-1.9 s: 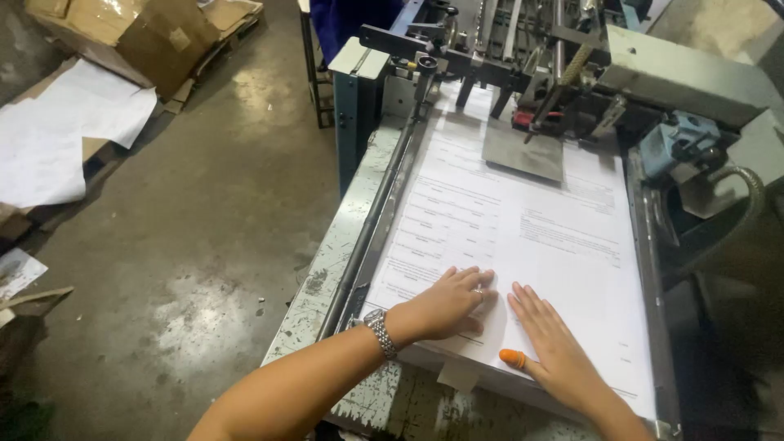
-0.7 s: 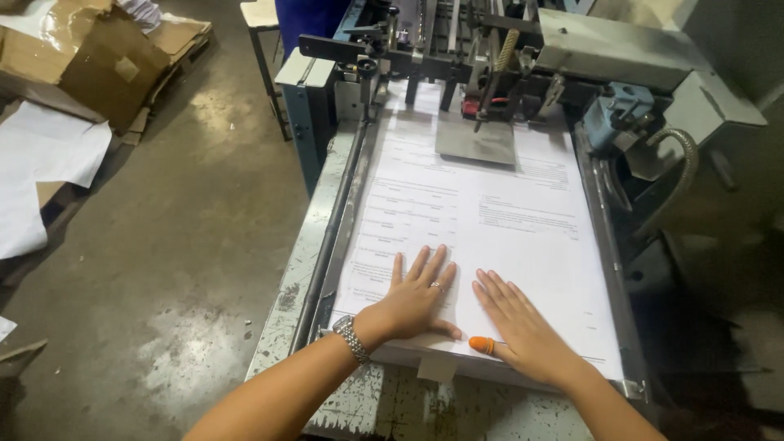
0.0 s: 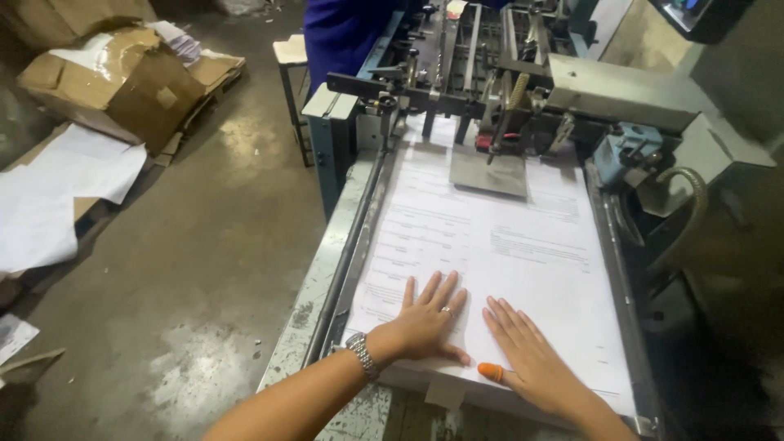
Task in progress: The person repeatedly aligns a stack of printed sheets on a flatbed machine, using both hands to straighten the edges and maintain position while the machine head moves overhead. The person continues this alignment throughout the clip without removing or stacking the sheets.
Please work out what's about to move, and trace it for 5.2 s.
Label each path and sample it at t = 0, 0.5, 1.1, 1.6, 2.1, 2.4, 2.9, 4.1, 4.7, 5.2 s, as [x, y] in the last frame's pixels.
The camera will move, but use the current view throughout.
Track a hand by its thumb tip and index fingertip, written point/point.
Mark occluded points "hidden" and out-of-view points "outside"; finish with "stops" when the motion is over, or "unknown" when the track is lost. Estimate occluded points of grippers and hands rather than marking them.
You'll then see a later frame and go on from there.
white printed paper sheets: [488, 251] [488, 251] [488, 251] [488, 251] [491, 259] [493, 264] stops
left hand: [472, 367]/[463, 290] [474, 367]/[466, 288] [473, 372]/[467, 294] [450, 412]/[448, 399] [462, 401]/[455, 370] [459, 391]/[454, 374] [449, 395]/[453, 381] [451, 404]/[456, 385] stops
right hand: [479, 372]/[482, 312] [480, 370]/[483, 311] [489, 378]/[482, 317] [486, 366]/[475, 329] [489, 358]/[477, 330] [486, 381]/[478, 322] [492, 358]/[484, 322] [493, 351]/[478, 326] [495, 347]/[481, 328] [491, 356]/[487, 316]

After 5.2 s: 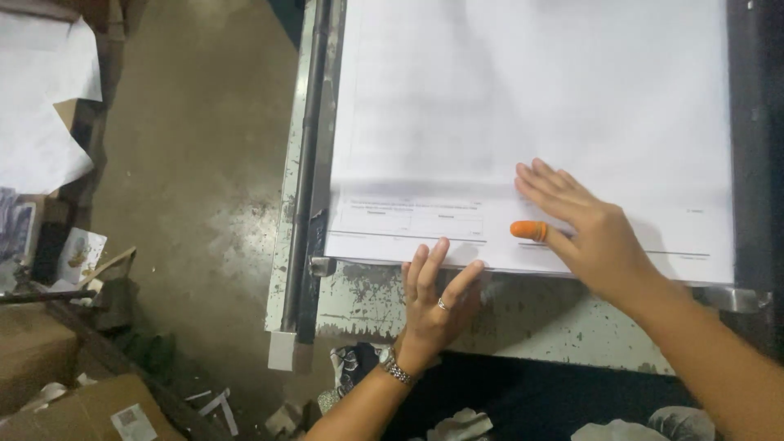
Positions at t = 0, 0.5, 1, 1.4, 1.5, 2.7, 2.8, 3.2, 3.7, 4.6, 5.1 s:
right hand: [521, 233]/[515, 178] [536, 218]/[509, 184] [527, 220]/[508, 189] [518, 243]/[510, 192] [520, 227]/[509, 190] [515, 256]/[513, 186] [517, 256]/[513, 186] [527, 227]/[505, 195] [519, 249]/[509, 182] [532, 213]/[514, 189] [537, 222]/[518, 185]

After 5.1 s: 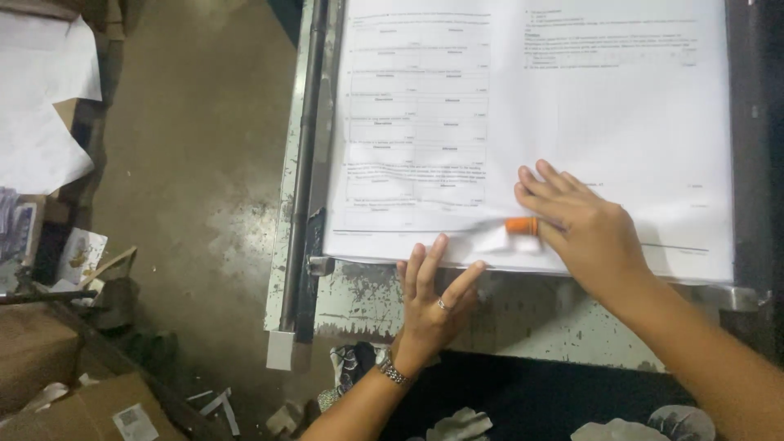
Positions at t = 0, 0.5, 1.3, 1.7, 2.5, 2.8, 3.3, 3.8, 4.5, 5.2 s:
right hand: [534, 222]/[513, 185] [522, 238]/[511, 195] [521, 247]/[519, 183] [530, 218]/[513, 192] [517, 261]/[517, 188] [535, 211]/[518, 191] [535, 218]/[515, 197] [538, 208]/[516, 192] [524, 229]/[519, 181] [514, 256]/[514, 190]

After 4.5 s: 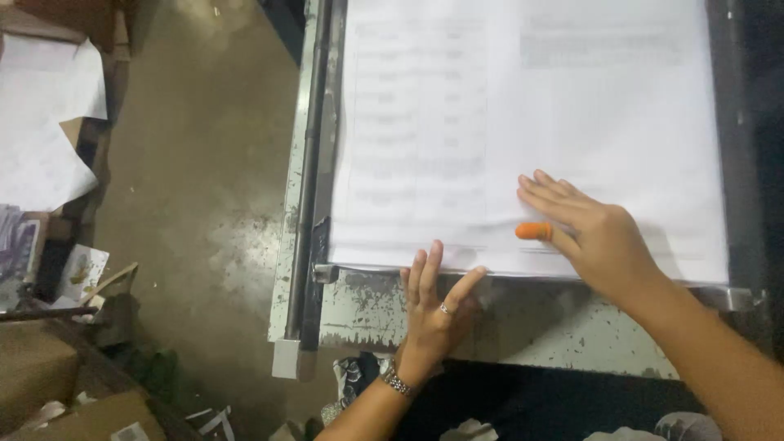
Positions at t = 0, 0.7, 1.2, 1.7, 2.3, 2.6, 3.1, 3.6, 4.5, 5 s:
right hand: [524, 236]/[517, 190] [514, 262]/[513, 199] [517, 264]/[515, 198] [517, 263]/[514, 198] [526, 217]/[510, 205] [506, 253]/[506, 205] [513, 252]/[507, 209] [514, 256]/[512, 200] stops

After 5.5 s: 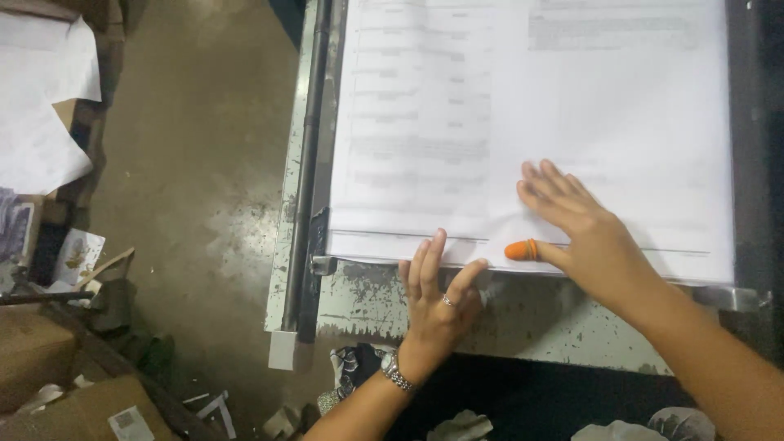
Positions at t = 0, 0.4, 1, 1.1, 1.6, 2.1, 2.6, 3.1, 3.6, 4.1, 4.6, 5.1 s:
left hand: [468, 281]/[482, 260] [465, 281]/[481, 261] [470, 284]/[479, 261] [469, 283]/[478, 261] [488, 289]/[493, 267] [479, 287]/[492, 271] [474, 277]/[490, 264] [476, 276]/[491, 260] [482, 282]/[491, 263] [489, 279]/[493, 260] stops
right hand: [517, 255]/[515, 182] [532, 215]/[526, 165] [517, 256]/[511, 180] [517, 254]/[509, 186] [526, 218]/[505, 185] [520, 257]/[507, 193] [518, 259]/[511, 187] [524, 257]/[515, 187] [527, 237]/[517, 182] [529, 238]/[525, 177] [528, 216]/[516, 186] [535, 209]/[523, 189]

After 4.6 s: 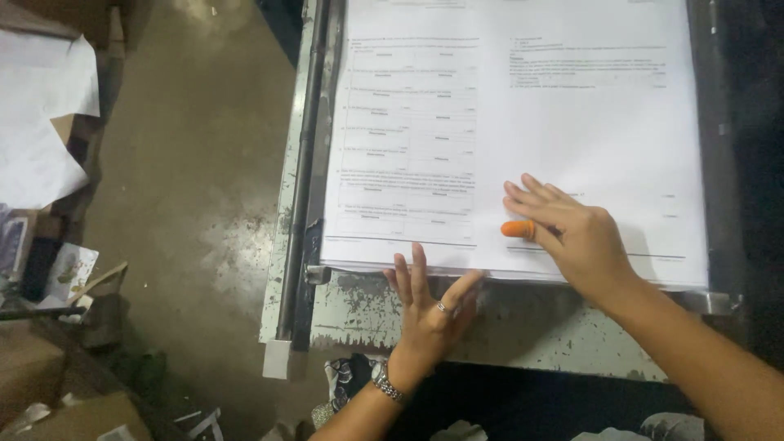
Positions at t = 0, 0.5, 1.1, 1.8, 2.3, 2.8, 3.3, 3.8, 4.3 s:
white printed paper sheets: [510, 118] [511, 121] [510, 118] [515, 120] [504, 105] [502, 100] [517, 104] [516, 102] [506, 104]
right hand: [514, 228]/[502, 199] [521, 222]/[509, 203] [520, 232]/[514, 192] [506, 263]/[507, 200] [505, 247]/[502, 198] [492, 254]/[499, 208] [493, 250]/[503, 212] [494, 259]/[512, 214] [513, 229]/[516, 204]

